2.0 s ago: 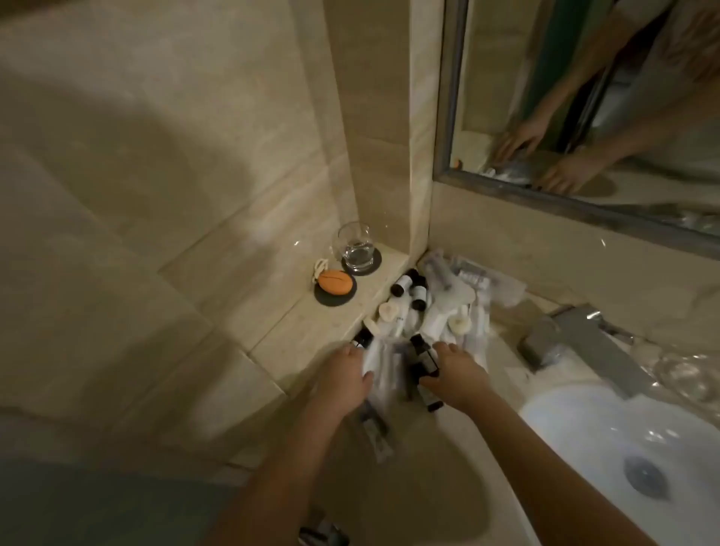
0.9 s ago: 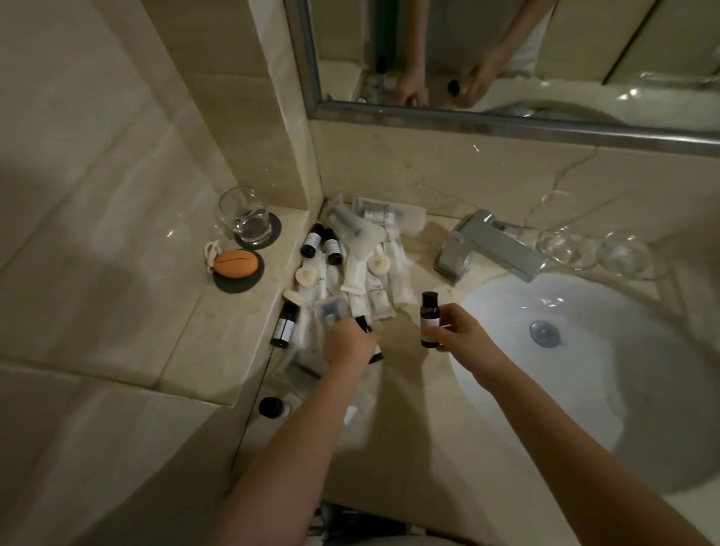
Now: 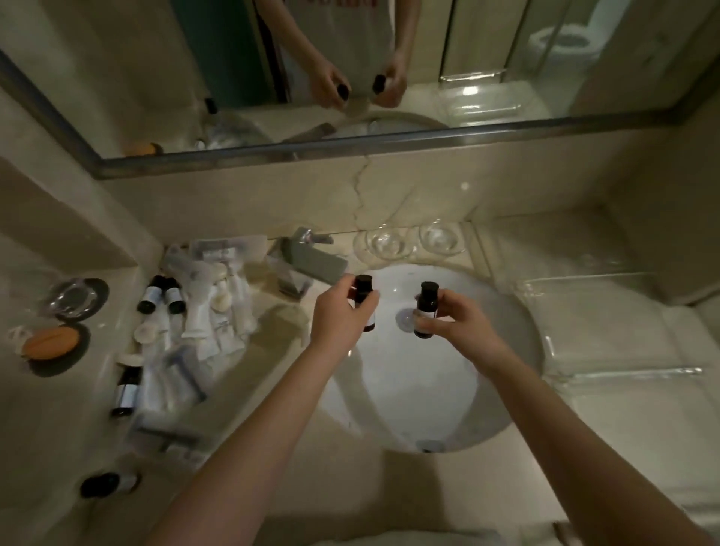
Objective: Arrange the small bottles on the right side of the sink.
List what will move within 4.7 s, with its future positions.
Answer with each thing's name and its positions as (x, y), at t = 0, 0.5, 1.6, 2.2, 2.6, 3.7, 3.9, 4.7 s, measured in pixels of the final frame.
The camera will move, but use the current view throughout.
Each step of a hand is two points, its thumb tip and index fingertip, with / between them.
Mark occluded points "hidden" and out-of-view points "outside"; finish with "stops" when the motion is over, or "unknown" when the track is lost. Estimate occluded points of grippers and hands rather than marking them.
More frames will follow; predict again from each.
small dark bottle with white label: (426, 310) (558, 256) (574, 234) (605, 197) (609, 183) stops
small dark bottle with white label: (364, 302) (494, 254) (524, 230) (555, 200) (586, 185) stops
left hand: (375, 290)/(368, 286) (509, 248)/(494, 245) (534, 228)/(531, 213) (560, 194)/(557, 198) (584, 176)/(584, 182) (583, 190)/(572, 174) (567, 202)/(549, 184) (295, 311)/(282, 296)
right hand: (414, 322)/(417, 310) (541, 261)/(551, 250) (584, 232)/(572, 220) (613, 194)/(610, 188) (618, 179)/(610, 175) (626, 183)/(625, 169) (617, 200)/(622, 177) (332, 315)/(329, 296)

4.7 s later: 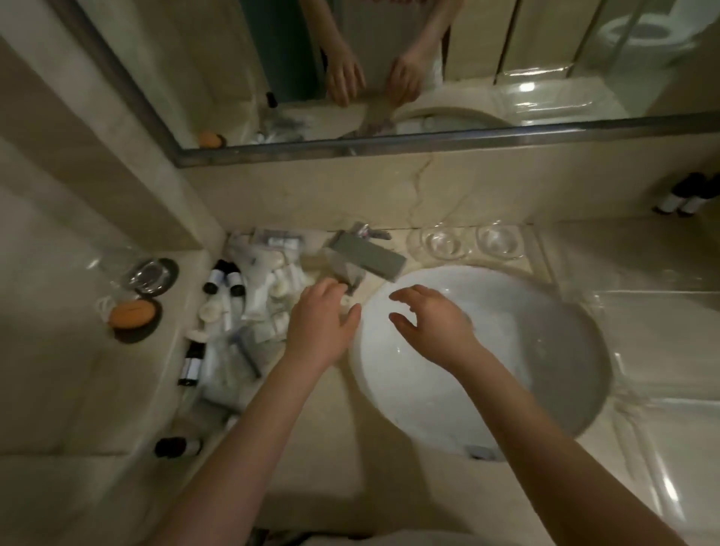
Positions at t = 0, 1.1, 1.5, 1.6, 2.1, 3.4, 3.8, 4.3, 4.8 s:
small dark bottle with white label: (235, 279) (214, 263) (236, 240) (241, 241) (268, 243) (675, 241) (655, 227) stops
small dark bottle with white label: (215, 277) (193, 263) (206, 260) (213, 262) (222, 250) (625, 217) (636, 213) stops
left hand: (357, 304)/(343, 288) (204, 276)/(200, 268) (223, 276)/(212, 269) (221, 277)/(212, 268) (240, 256)/(229, 256) (598, 222)/(596, 213) (612, 224)/(607, 215) (605, 219)/(616, 208) (609, 225)/(620, 205)
right hand: (392, 311)/(389, 291) (229, 275)/(237, 275) (248, 253)/(257, 260) (254, 255)/(261, 258) (271, 252)/(273, 250) (652, 233)/(665, 232) (639, 223)/(654, 222) (661, 222)/(650, 216) (661, 227)/(650, 201)

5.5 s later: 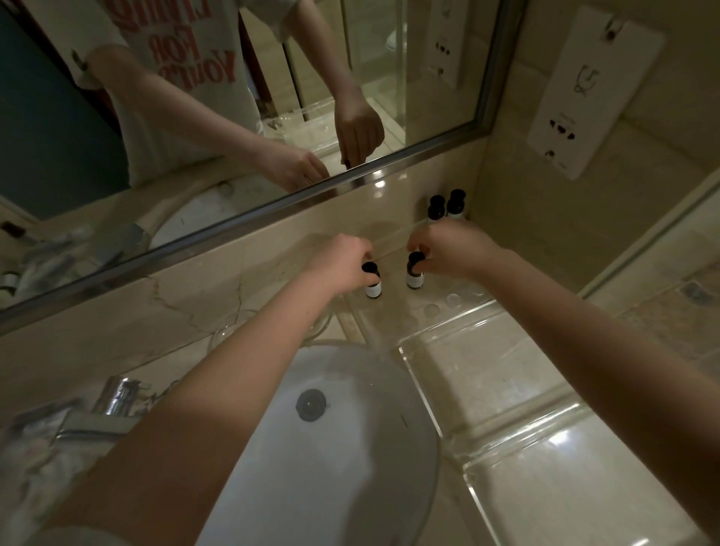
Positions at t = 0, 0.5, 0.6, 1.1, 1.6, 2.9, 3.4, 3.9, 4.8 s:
small dark bottle with white label: (415, 270) (417, 221) stops
small dark bottle with white label: (372, 279) (382, 244) (386, 239) (398, 231) (394, 231) stops
left hand: (376, 275)/(368, 258) (382, 236)/(376, 233) (385, 229)/(378, 230) (397, 214)/(389, 218) (392, 215)/(387, 220) (225, 380)/(208, 358) outside outside outside
right hand: (415, 263)/(408, 246) (417, 213)/(411, 208) (417, 209)/(410, 205) (421, 208)/(410, 208) (414, 209)/(404, 209) (294, 379)/(292, 341) outside/(53, 535) outside outside

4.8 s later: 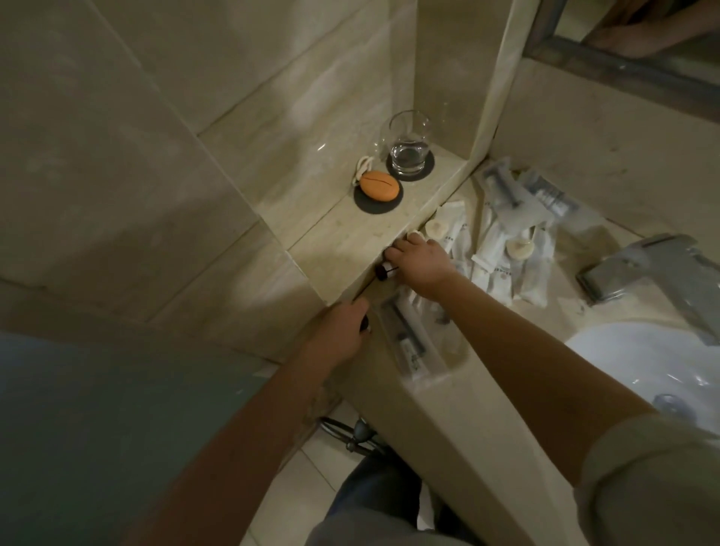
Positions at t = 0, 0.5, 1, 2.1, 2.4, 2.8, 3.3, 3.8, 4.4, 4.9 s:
small dark bottle with white label: (388, 268) (490, 298) outside outside outside outside outside outside outside outside
small dark bottle with white label: (363, 322) (416, 301) outside outside outside outside outside outside outside outside
left hand: (370, 323)/(361, 316) (423, 298)/(413, 288) outside outside outside outside outside outside outside outside
right hand: (396, 268)/(385, 250) (473, 304)/(486, 294) outside outside outside outside outside outside outside outside

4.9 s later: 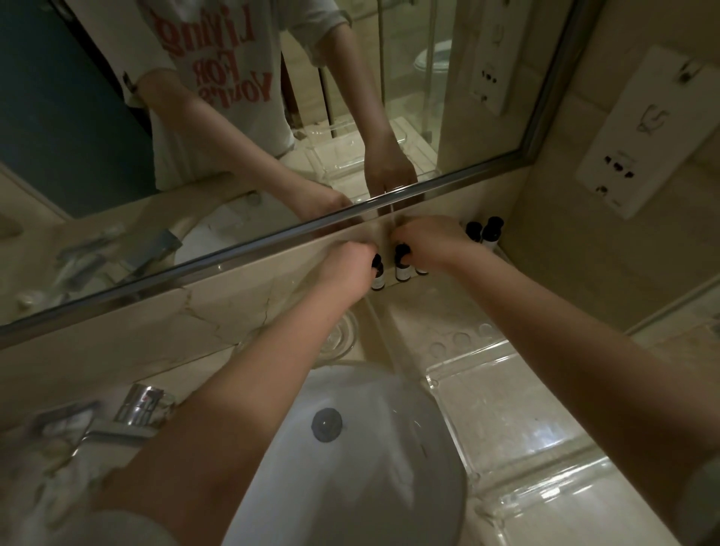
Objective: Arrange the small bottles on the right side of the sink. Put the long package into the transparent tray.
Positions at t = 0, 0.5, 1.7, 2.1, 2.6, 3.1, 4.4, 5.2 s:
long white package: (89, 495) (89, 495) (89, 495) (74, 483) (89, 466) outside outside (434, 488)
long white package: hidden hidden (55, 514) (55, 514) (55, 514) (25, 513) (19, 543) (328, 455)
left hand: (372, 263)/(371, 253) (345, 287)/(331, 261) outside outside outside outside outside (310, 488)/(325, 496)
right hand: (401, 250)/(394, 243) (384, 263)/(379, 238) outside (43, 537)/(86, 481) (92, 508)/(102, 505) outside outside (445, 532)/outside

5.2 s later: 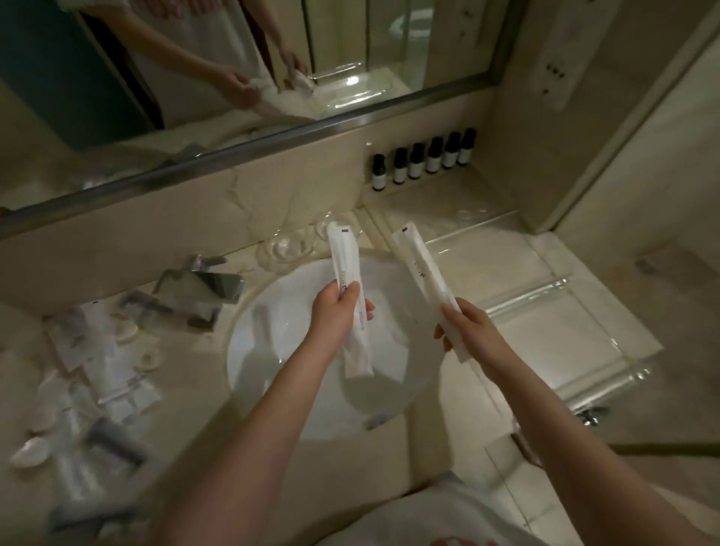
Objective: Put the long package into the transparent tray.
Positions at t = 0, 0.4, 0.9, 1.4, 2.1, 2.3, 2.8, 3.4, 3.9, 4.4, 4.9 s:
long white package: (432, 287) (459, 262) (459, 242) (488, 248) (466, 255) (468, 250) hidden hidden (500, 233) stops
long white package: (350, 298) (396, 245) (388, 230) (399, 257) (398, 245) (404, 247) (460, 242) (479, 250) (446, 253) (467, 272) (485, 272)
left hand: (351, 284)/(359, 293) (424, 212)/(418, 233) (415, 212)/(414, 214) (424, 239)/(423, 243) (421, 229)/(423, 234) (427, 230)/(427, 236) (460, 253)/(450, 246) (467, 258)/(473, 261) (446, 229)/(449, 231) (504, 246)/(500, 251) (462, 267)/(460, 259)
right hand: (441, 306)/(435, 317) (487, 295)/(484, 274) (492, 269)/(501, 252) (522, 230)/(541, 222) (497, 239)/(516, 232) (495, 221)/(512, 215) (499, 199)/(505, 206) (522, 210)/(525, 214) (496, 255)/(495, 254) (506, 198)/(510, 200) (541, 241)/(536, 242)

